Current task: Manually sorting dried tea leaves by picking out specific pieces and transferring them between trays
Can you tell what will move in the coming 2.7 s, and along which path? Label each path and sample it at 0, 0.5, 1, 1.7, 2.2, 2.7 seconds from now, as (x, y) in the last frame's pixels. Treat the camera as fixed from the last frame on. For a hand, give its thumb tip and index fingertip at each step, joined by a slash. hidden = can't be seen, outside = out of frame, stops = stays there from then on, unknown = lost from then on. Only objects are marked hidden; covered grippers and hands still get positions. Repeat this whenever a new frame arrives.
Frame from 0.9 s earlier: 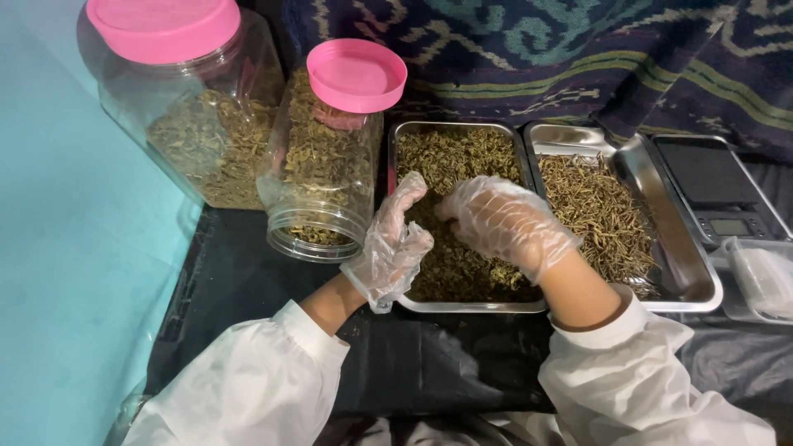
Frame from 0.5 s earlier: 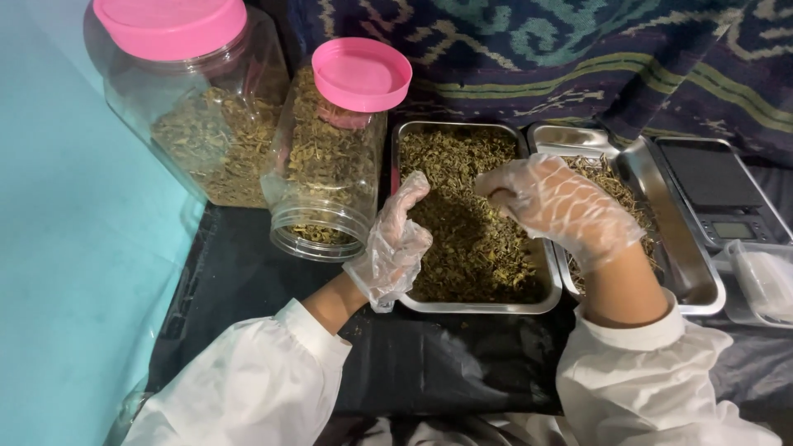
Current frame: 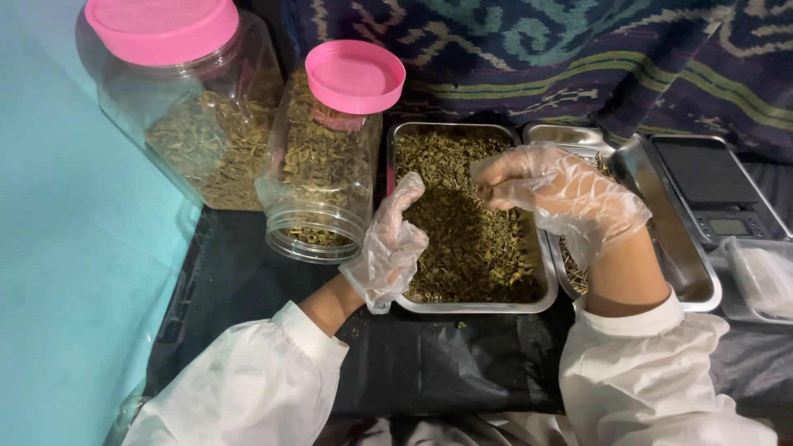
handful of dried green tea leaves: (487, 195) (453, 209) (484, 194) (478, 196) (467, 209) (493, 215)
right hand: (491, 187)/(469, 177) (469, 244)/(437, 190) (481, 208)/(471, 182) (478, 198)/(470, 180) (470, 203)/(465, 194) (499, 218)/(503, 232)

